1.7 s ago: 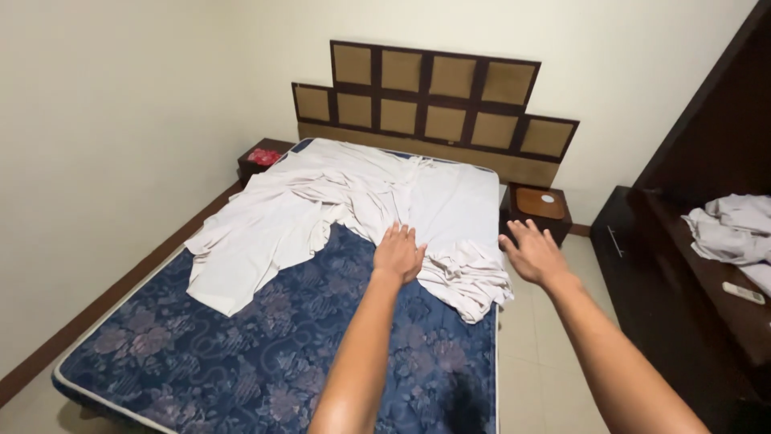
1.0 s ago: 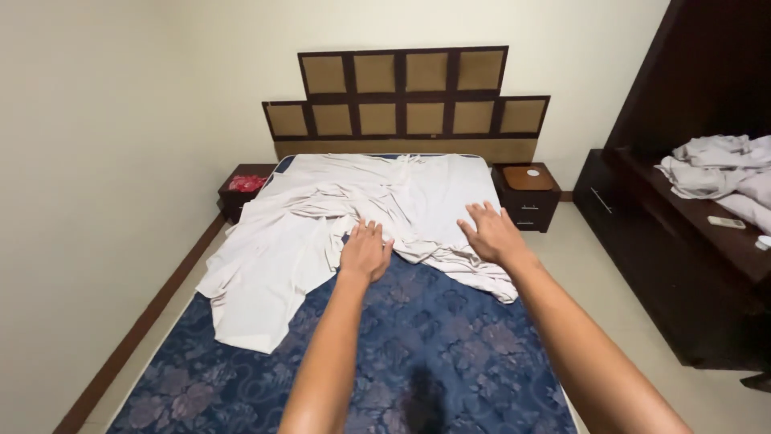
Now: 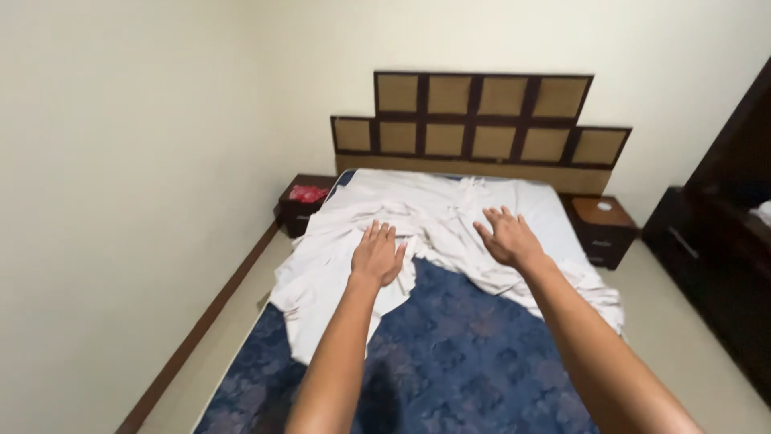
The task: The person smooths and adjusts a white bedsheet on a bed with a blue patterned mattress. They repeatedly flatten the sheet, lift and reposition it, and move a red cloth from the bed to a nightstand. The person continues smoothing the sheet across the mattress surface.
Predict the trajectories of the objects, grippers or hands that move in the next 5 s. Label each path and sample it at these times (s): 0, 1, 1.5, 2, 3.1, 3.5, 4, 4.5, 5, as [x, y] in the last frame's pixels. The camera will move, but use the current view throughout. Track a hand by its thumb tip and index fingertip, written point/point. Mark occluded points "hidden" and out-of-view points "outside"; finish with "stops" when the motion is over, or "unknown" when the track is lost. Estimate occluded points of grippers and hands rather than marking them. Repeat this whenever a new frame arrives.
left hand: [404, 246]/[390, 227] [291, 223]/[282, 209] [271, 202]/[270, 191] [266, 202]/[266, 191] [183, 185]/[186, 175] [184, 180]/[188, 171] [194, 155]/[196, 148] [213, 136]/[216, 131] [232, 123]/[235, 120]
right hand: [477, 227]/[487, 212] [346, 205]/[363, 192] [312, 207]/[332, 199] [298, 202]/[319, 194] [217, 181]/[238, 174] [213, 173]/[234, 169] [223, 152]/[240, 148] [240, 133]/[254, 130] [258, 117]/[272, 114]

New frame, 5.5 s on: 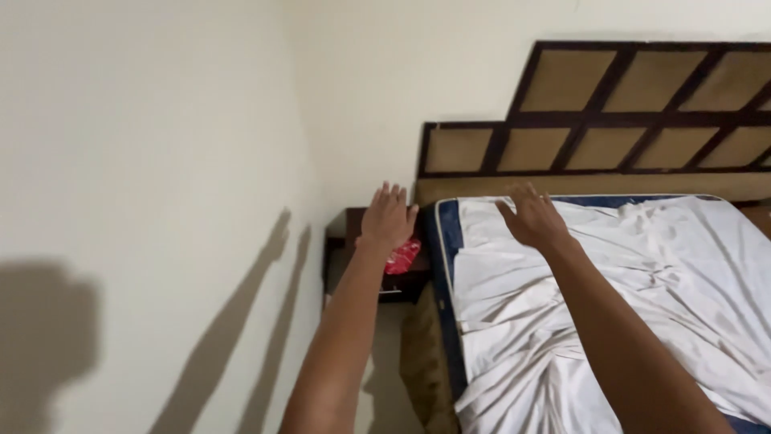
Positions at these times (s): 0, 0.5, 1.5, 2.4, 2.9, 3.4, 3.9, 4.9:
white bedsheet: [632, 304] [632, 304] [632, 304] [515, 233] [518, 227] [512, 229] stops
left hand: [419, 209]/[406, 189] [418, 150]/[408, 138] [439, 179]/[430, 170] [459, 210]/[454, 196] [453, 212]/[450, 200] [441, 214]/[438, 201] [434, 214]/[429, 201] [445, 205]/[439, 194]
right hand: [501, 203]/[512, 186] [477, 151]/[487, 140] [467, 166]/[475, 158] [463, 207]/[468, 196] [461, 206]/[463, 198] [451, 210]/[452, 202] [442, 211]/[444, 202] [450, 203]/[453, 194]

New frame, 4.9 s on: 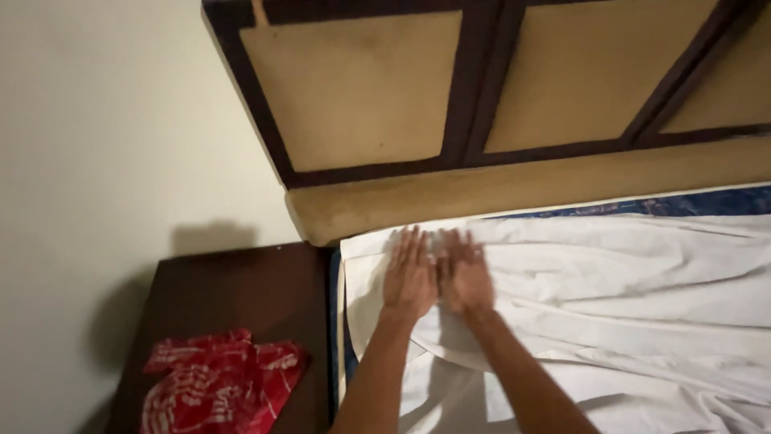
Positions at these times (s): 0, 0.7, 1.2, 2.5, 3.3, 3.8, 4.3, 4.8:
white bedsheet: [572, 325] [580, 329] [568, 329] [570, 331] [560, 322] [599, 316] [606, 319] [595, 311]
left hand: [430, 261]/[418, 234] [443, 274]/[436, 248] [419, 273]/[412, 247] [413, 275]/[408, 245] [395, 269]/[381, 235] [489, 256]/[479, 230] [489, 254]/[478, 228] [473, 249]/[461, 225]
right hand: [440, 257]/[446, 232] [471, 266]/[478, 239] [447, 266]/[455, 239] [437, 268]/[447, 241] [422, 262]/[432, 234] [514, 248]/[526, 224] [511, 246]/[522, 221] [492, 242]/[501, 216]

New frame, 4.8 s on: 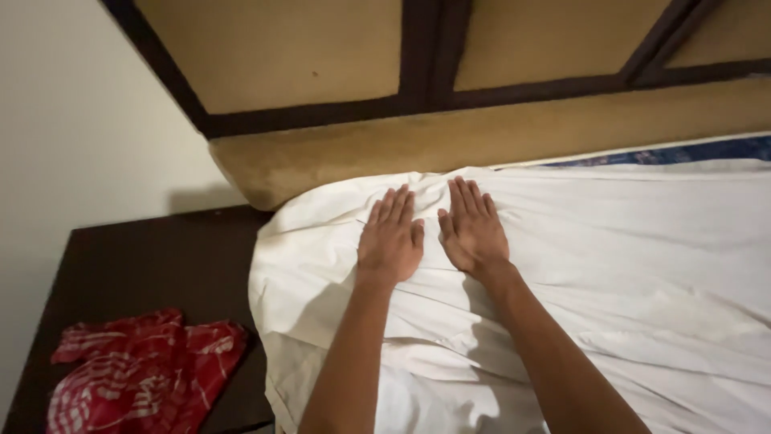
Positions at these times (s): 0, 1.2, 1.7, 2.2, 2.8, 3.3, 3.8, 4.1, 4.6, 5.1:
white bedsheet: [560, 289] [551, 288] [554, 284] [554, 280] [710, 343] stops
left hand: [419, 222]/[408, 193] [405, 224]/[386, 190] [405, 220]/[383, 185] [402, 212]/[387, 177] [234, 167]/[230, 125] outside unknown
right hand: [442, 213]/[455, 182] [430, 216]/[446, 182] [431, 213]/[444, 180] [433, 203]/[450, 169] [365, 180]/[402, 127] unknown

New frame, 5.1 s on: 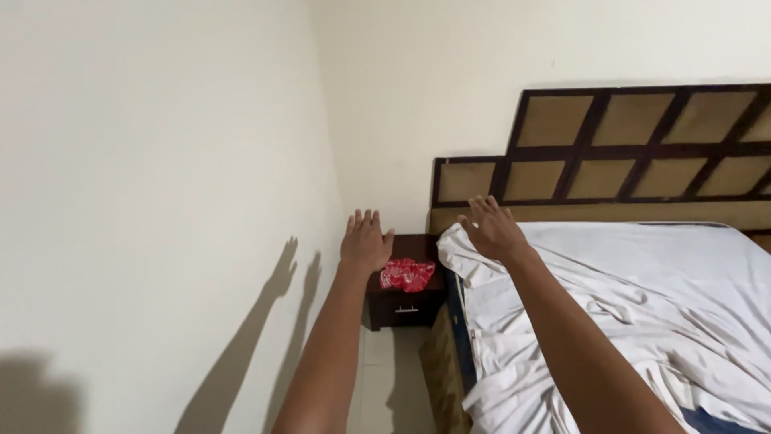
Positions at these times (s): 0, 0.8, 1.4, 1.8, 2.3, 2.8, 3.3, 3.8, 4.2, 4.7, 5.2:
left hand: [391, 227]/[374, 208] [422, 357]/[391, 318] outside outside outside outside outside outside outside outside outside
right hand: [462, 214]/[474, 194] [532, 349]/[541, 306] outside outside outside outside outside outside outside outside outside

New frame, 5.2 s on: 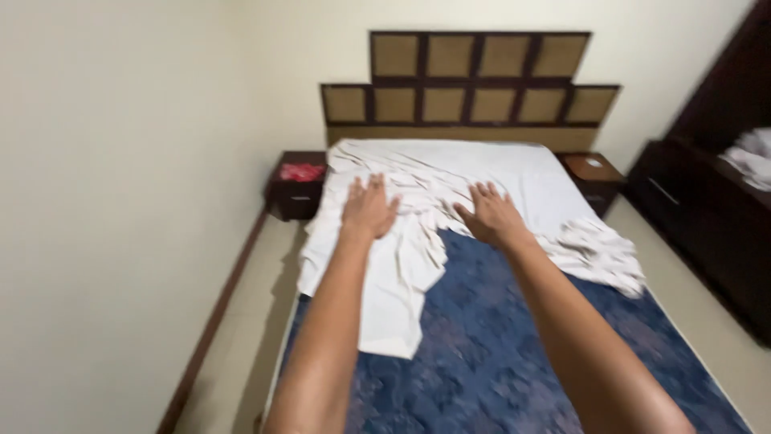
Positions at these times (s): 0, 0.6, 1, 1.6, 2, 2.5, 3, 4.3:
left hand: [400, 193]/[379, 170] [475, 189]/[455, 168] [536, 193]/[512, 170] [589, 193]/[561, 171] [676, 196]/[644, 174] [750, 194]/[715, 171] outside/[769, 165] outside
right hand: [456, 202]/[474, 181] [535, 197]/[546, 179] [604, 196]/[610, 177] [675, 194]/[678, 173] [752, 194]/[751, 174] outside outside outside

